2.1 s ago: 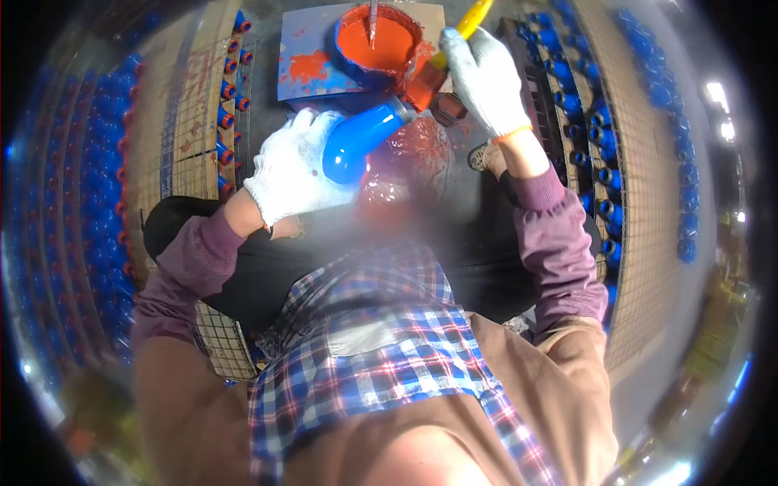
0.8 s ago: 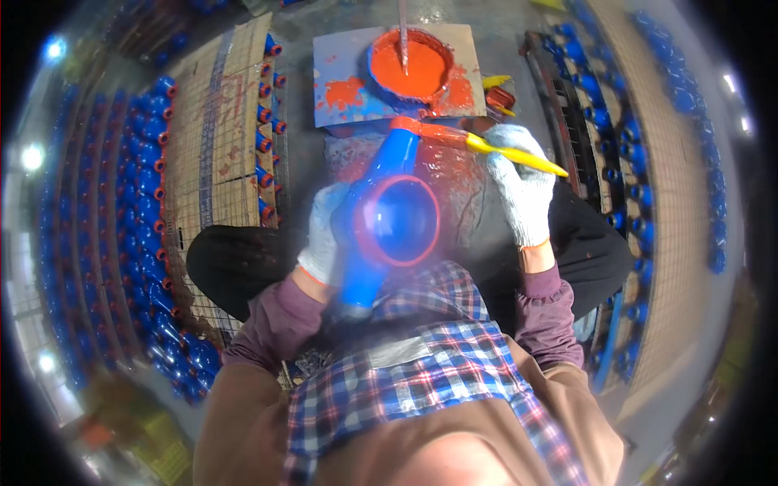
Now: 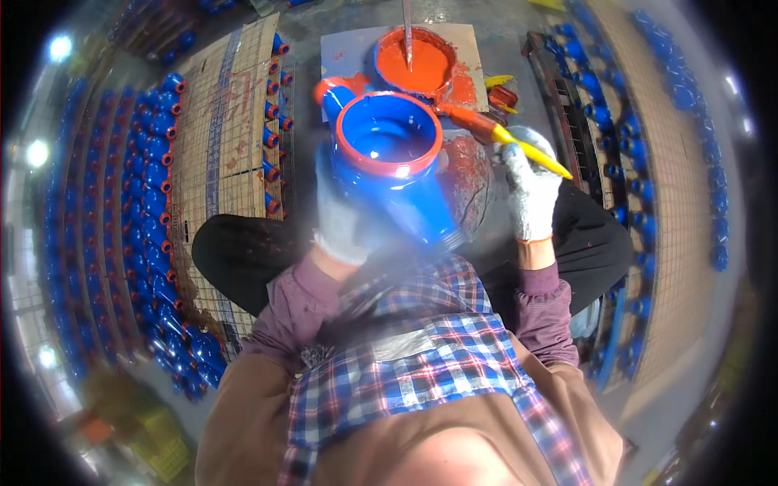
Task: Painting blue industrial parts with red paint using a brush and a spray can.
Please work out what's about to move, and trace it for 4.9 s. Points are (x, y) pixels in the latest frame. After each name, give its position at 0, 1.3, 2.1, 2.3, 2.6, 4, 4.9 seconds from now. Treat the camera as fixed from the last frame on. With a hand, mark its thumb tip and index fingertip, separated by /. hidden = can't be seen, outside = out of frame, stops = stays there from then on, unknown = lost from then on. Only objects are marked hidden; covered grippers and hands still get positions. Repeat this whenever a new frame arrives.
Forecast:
blue valve body casting: (387, 164) (406, 189) (382, 189) (376, 182) (386, 191) (329, 112) (339, 111)
yellow-handled paintbrush: (504, 137) (474, 119) (496, 146) (486, 142) (532, 153) (525, 186) (450, 219)
left hand: (390, 179)/(366, 136) (402, 215)/(411, 159) (379, 181)/(427, 183) (375, 168)/(430, 165) (378, 167)/(436, 166) (333, 114)/(294, 84) (370, 116)/(297, 98)
right hand: (509, 151)/(515, 132) (461, 131)/(473, 119) (497, 161)/(501, 141) (490, 157)/(491, 137) (528, 168)/(539, 151) (519, 188)/(531, 172) (425, 232)/(438, 206)

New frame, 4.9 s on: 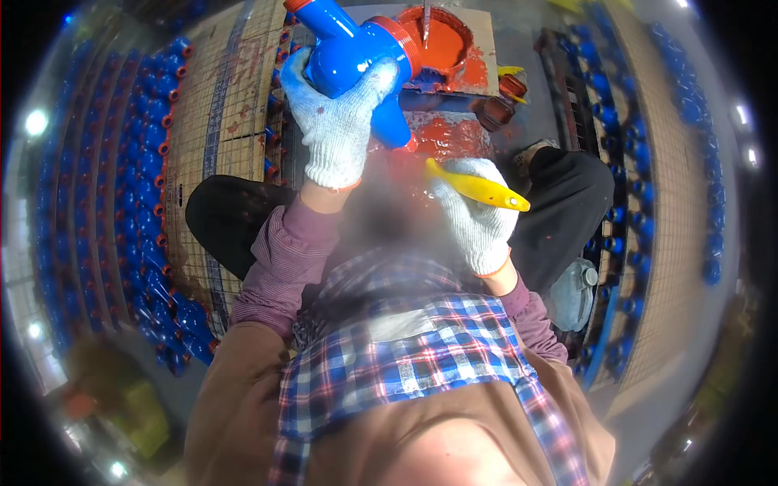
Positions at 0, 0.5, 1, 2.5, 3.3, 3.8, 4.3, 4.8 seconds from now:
blue valve body casting: (357, 66) (313, 62) (174, 108) hidden hidden hidden hidden hidden
blue valve body casting: hidden hidden hidden hidden (699, 101) (687, 85) (679, 93) (469, 96)
yellow-handled paintbrush: (459, 182) (559, 165) (550, 108) (498, 74) (691, 113) (688, 104) (725, 106) (571, 15)
left hand: (390, 71)/(314, 51) (258, 38)/(301, 27) (174, 91)/(189, 78) (202, 271)/(192, 263) (244, 219)/(225, 224) (208, 239)/(195, 242) (173, 110)/(161, 106) (391, 38)/(469, 76)
right hand: (432, 193)/(448, 168) (558, 167)/(570, 155) (549, 117)/(560, 101) (486, 84)/(479, 39) (681, 124)/(685, 107) (677, 112)/(678, 99) (703, 109)/(710, 109) (567, 9)/(544, 5)

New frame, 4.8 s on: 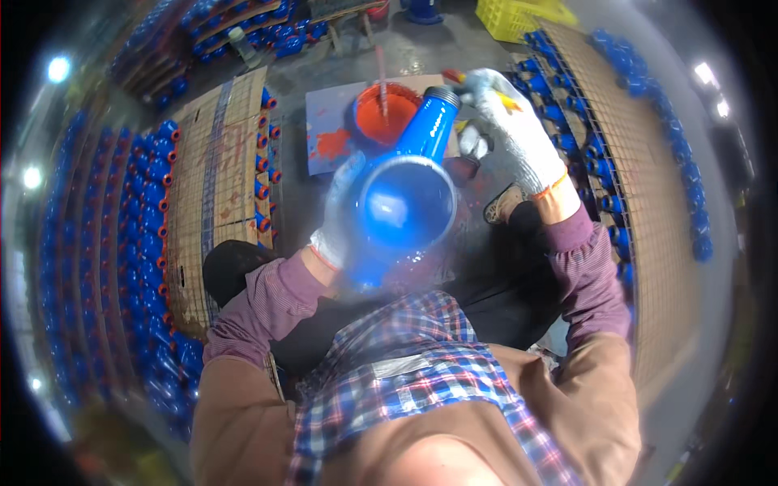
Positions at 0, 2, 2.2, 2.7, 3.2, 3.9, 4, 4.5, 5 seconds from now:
blue valve body casting: (405, 194) (342, 186) (351, 189) (360, 182) (347, 189) (339, 197) (341, 198) (341, 195) (325, 190)
yellow-handled paintbrush: (484, 91) (360, 225) (366, 229) (378, 241) (372, 251) hidden hidden hidden (350, 232)
spray can: hidden (527, 309) (527, 309) (527, 304) (506, 234) (397, 255) (409, 257) (396, 254) (561, 258)
left hand: (343, 151)/(412, 165) (351, 196)/(353, 170) (350, 190)/(364, 174) (373, 213)/(381, 204) (371, 212)/(380, 190) (309, 180)/(357, 181) (311, 178)/(360, 177) (320, 174)/(358, 177) (304, 176)/(342, 172)
right hand: (478, 90)/(462, 86) (457, 254)/(458, 242) (547, 295)/(561, 286) (507, 297)/(532, 296) (515, 236)/(584, 171) (380, 250)/(375, 188) (387, 247)/(387, 182) (374, 250)/(371, 189) (577, 235)/(616, 211)

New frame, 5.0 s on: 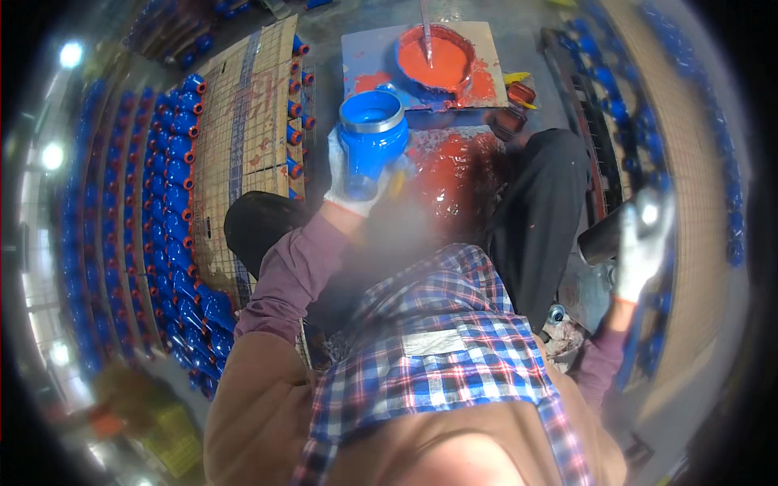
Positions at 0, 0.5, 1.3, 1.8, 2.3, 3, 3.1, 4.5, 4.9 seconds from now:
blue valve body casting: (372, 136) (362, 119) (372, 98) (393, 106) (395, 91) (395, 92) (392, 92) (389, 99) (362, 115)
yellow-handled paintbrush: (396, 182) (400, 155) (406, 137) (434, 145) (437, 133) (435, 133) (433, 133) (440, 149) (534, 115)
spray can: (617, 231) (583, 252) (557, 267) (570, 246) (510, 229) (469, 232) (487, 234) hidden hidden
left hand: (346, 122)/(389, 118) (342, 111)/(388, 97) (364, 101)/(398, 98) (366, 101)/(422, 94) (385, 91)/(433, 91) (362, 91)/(422, 81) (363, 91)/(420, 81) (363, 97)/(414, 82) (317, 108)/(386, 87)
right hand: (629, 208)/(668, 191) (561, 257)/(580, 248) (539, 270)/(572, 269) (555, 240)/(581, 238) (487, 252)/(507, 175) (450, 234)/(468, 159) (469, 240)/(492, 163) (439, 162)/(433, 139) (527, 111)/(531, 105)

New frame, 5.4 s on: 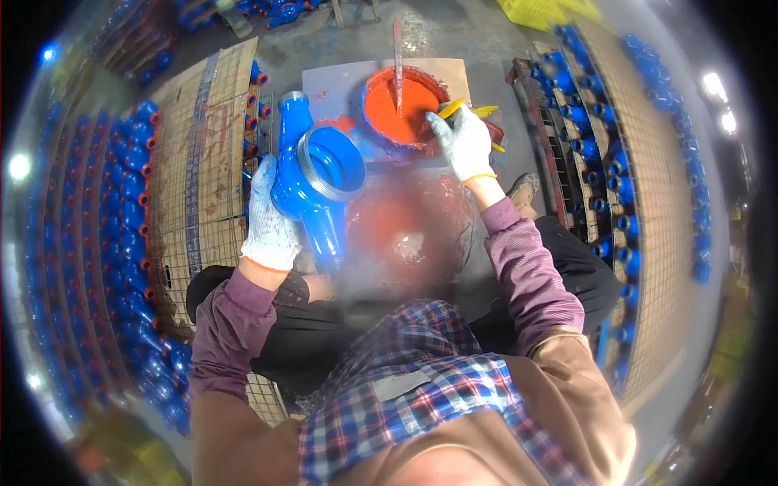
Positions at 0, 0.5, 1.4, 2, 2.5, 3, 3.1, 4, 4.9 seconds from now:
blue valve body casting: (315, 176) (327, 177) (395, 247) (373, 204) (361, 196) (389, 220) (393, 222) (383, 260) (381, 243)
yellow-handled paintbrush: (442, 114) (482, 134) (454, 164) (469, 249) (471, 263) (448, 127) (436, 134) (482, 192) (529, 176)
left hand: (256, 158)/(302, 146) (330, 206)/(316, 154) (383, 274)/(409, 272) (364, 196)/(361, 176) (322, 164)/(371, 164) (383, 248)/(381, 195) (380, 248)/(383, 196) (349, 231)/(370, 235) (330, 186)/(370, 189)
right hand: (429, 116)/(443, 117) (484, 128)/(482, 128) (455, 155)/(456, 151) (450, 257)/(455, 240) (470, 275)/(464, 257) (443, 116)/(450, 122) (429, 125)/(439, 133) (489, 206)/(491, 187) (537, 181)/(541, 161)

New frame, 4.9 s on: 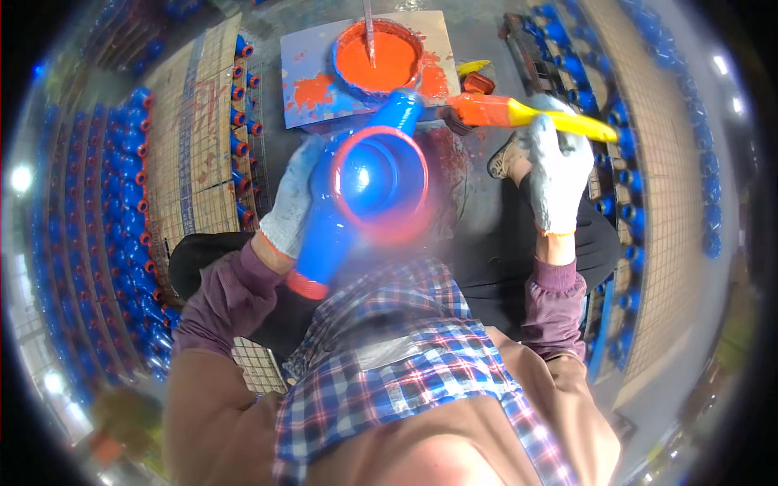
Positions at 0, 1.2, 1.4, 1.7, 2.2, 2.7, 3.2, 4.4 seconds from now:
blue valve body casting: (365, 192) (365, 219) (360, 207) (351, 195) (380, 188) (380, 180) (355, 160) (161, 230)
yellow-handled paintbrush: (525, 115) (475, 150) (478, 151) (471, 146) (517, 166) (513, 168) (522, 170) (435, 64)
left hand: (307, 135)/(351, 136) (367, 217)/(372, 185) (338, 186)/(376, 184) (349, 180)/(406, 187) (379, 236)/(368, 133) (374, 213)/(374, 144) (366, 176)/(345, 128) (139, 248)/(152, 219)
right hand: (534, 120)/(538, 100) (479, 155)/(479, 137) (480, 164)/(484, 144) (479, 158)/(478, 141) (530, 178)/(533, 160) (494, 170)/(511, 151) (518, 178)/(533, 157) (447, 72)/(435, 49)

